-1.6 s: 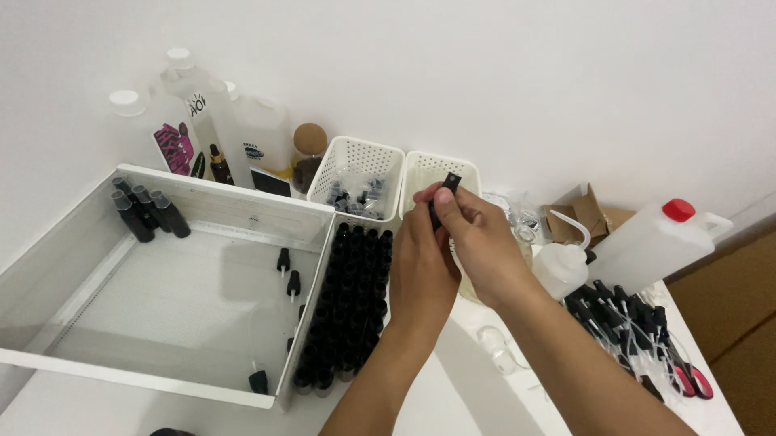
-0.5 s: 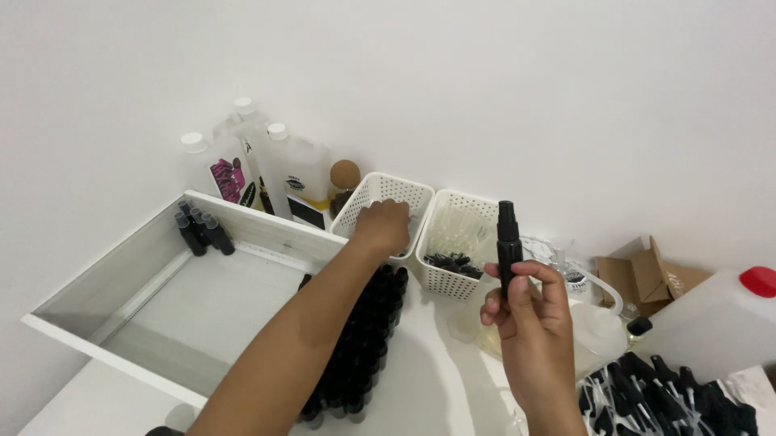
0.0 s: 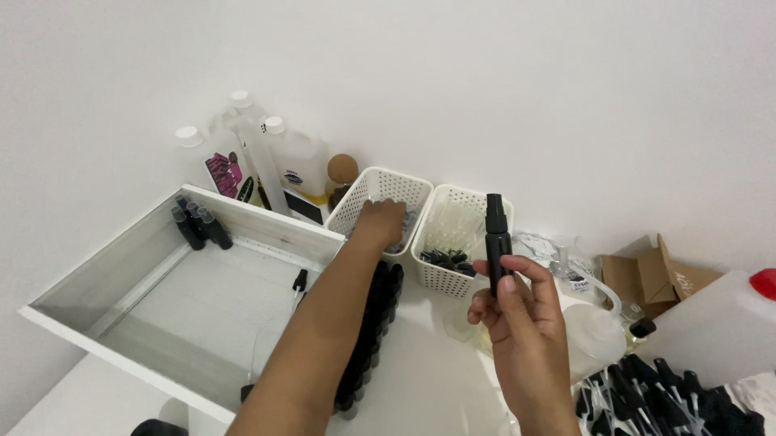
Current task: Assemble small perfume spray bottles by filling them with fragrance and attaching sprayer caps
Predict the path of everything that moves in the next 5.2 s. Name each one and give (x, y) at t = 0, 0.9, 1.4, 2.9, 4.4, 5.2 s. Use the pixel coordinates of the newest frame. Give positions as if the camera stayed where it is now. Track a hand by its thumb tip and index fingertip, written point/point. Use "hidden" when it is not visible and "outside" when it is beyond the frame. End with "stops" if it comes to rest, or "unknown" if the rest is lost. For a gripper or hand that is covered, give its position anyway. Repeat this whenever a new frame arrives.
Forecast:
small black spray bottle: (498, 246) (460, 280) (447, 279) (224, 235) (214, 242) (214, 242)
small clear sprayer cap: hidden (442, 251) (440, 249) hidden (207, 227) (207, 227)
glass bottle of yellowish fragrance: (539, 310) (539, 310) (539, 310) (539, 310) (539, 310) (512, 323)
left hand: (391, 231)/(399, 218) (459, 214)/(475, 203) (441, 215)/(452, 229) (220, 228)/(228, 223) (461, 334)/(448, 302) (452, 348)/(451, 324)
right hand: (507, 282)/(504, 264) (468, 301)/(489, 292) (469, 304)/(498, 279) (533, 293)/(522, 281) (646, 348)/(630, 331) (499, 339)/(550, 294)

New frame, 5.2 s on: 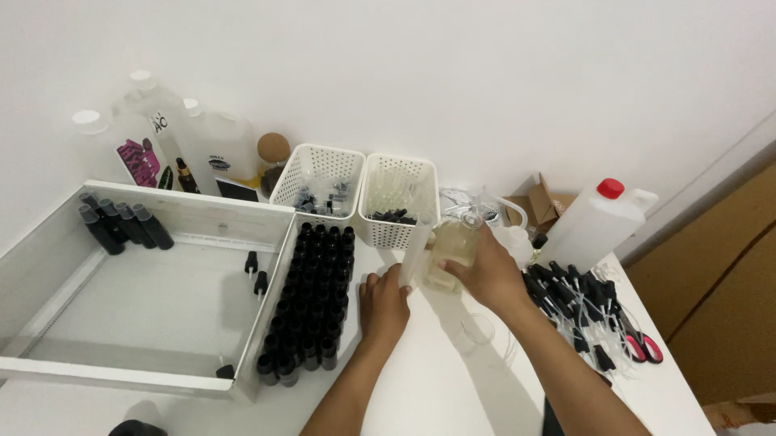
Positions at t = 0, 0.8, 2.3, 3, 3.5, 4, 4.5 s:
glass bottle of yellowish fragrance: (452, 252) (445, 270) (465, 268) (473, 267) stops
right hand: (445, 265)/(476, 223) (425, 293)/(473, 246) (448, 280)/(452, 224) (458, 272)/(452, 213) stops

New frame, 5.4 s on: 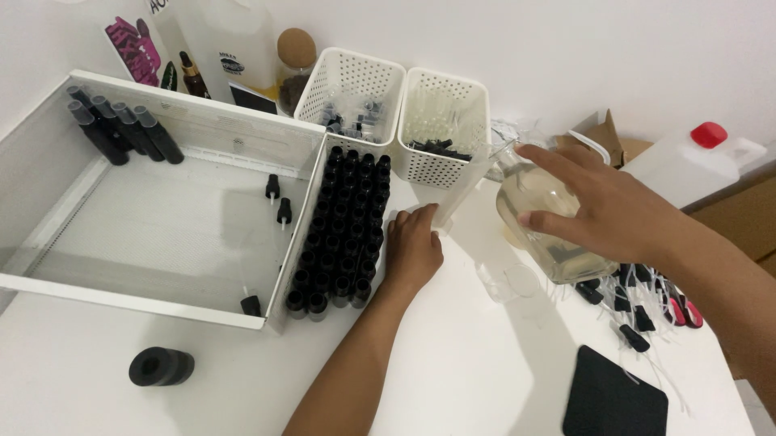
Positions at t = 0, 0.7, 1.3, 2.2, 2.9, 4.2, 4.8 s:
glass bottle of yellowish fragrance: (547, 218) (547, 218) (548, 219) (547, 218) (546, 218) (513, 198) (492, 207)
right hand: (524, 218)/(518, 146) (525, 220)/(518, 146) (525, 220)/(518, 148) (523, 220)/(516, 146) (526, 220)/(518, 148) (500, 213)/(540, 158) (479, 218)/(519, 174)

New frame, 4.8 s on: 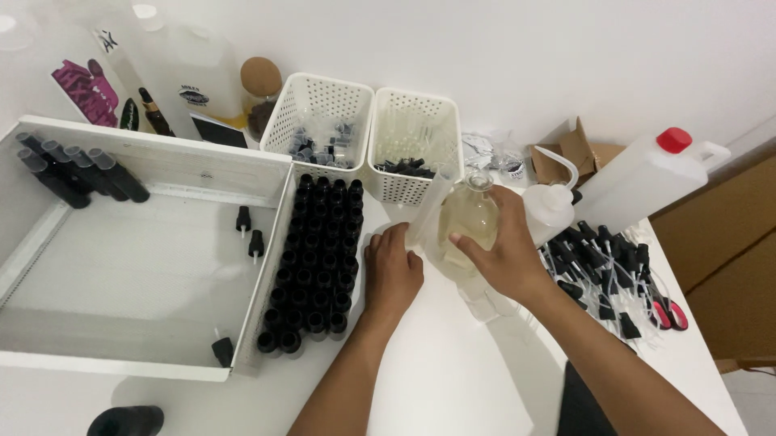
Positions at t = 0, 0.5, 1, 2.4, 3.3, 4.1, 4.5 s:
plastic squeeze wash bottle with bent spout: (546, 214) (546, 214) (546, 214) (561, 235) (541, 248) stops
right hand: (454, 238)/(490, 191) (465, 239)/(497, 178) (478, 227)/(517, 181) (522, 251)/(571, 221) (514, 273)/(552, 230) (519, 269)/(555, 229) (518, 269)/(555, 229)

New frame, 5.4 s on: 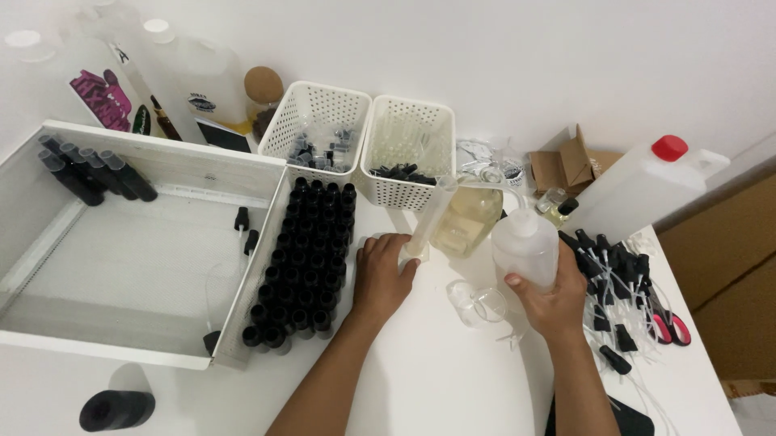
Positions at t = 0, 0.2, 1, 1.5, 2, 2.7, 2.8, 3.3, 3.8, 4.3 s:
plastic squeeze wash bottle with bent spout: (525, 252) (525, 253) (522, 252) (525, 251) (524, 252) (519, 252) (524, 251) (527, 235) (526, 228) (526, 228)
left hand: (412, 259)/(410, 239) (413, 260)/(409, 240) (413, 260)/(409, 240) (413, 259)/(409, 240) (413, 260)/(409, 240) (413, 260)/(409, 240) (414, 259)/(410, 239) (401, 259)/(406, 233) (401, 258)/(406, 232) (392, 243)/(398, 223)
right hand: (510, 273)/(548, 235) (508, 272)/(545, 235) (507, 273)/(546, 234) (507, 274)/(546, 236) (507, 275)/(546, 235) (499, 278)/(541, 236) (500, 277)/(544, 235) (502, 256)/(534, 224) (515, 257)/(576, 234) (479, 314)/(487, 270)

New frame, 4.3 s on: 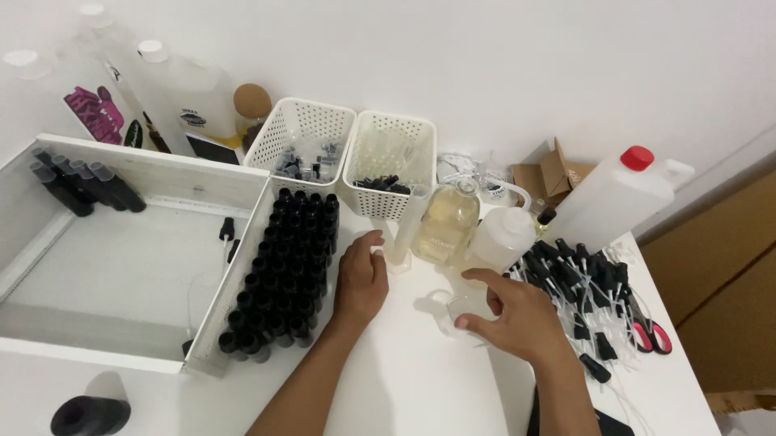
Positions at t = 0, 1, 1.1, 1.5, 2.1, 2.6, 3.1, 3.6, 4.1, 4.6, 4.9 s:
clear graduated cylinder: (409, 226) (409, 226) (409, 226) (412, 225) (475, 243) (455, 244) (446, 237) stops
small clear glass beaker: (463, 310) (388, 257) (372, 250) (364, 250) (394, 245) stops
left hand: (374, 253)/(381, 234) (406, 273)/(382, 236) (392, 264)/(367, 232) (384, 263)/(356, 233) (406, 263)/(382, 231) stops
right hand: (459, 322)/(467, 279) (446, 255)/(448, 232) (428, 238)/(445, 210) (413, 212)/(430, 194) (481, 236)/(463, 214) (451, 236)/(448, 221) (438, 240)/(438, 221) (437, 233)/(438, 217) stops

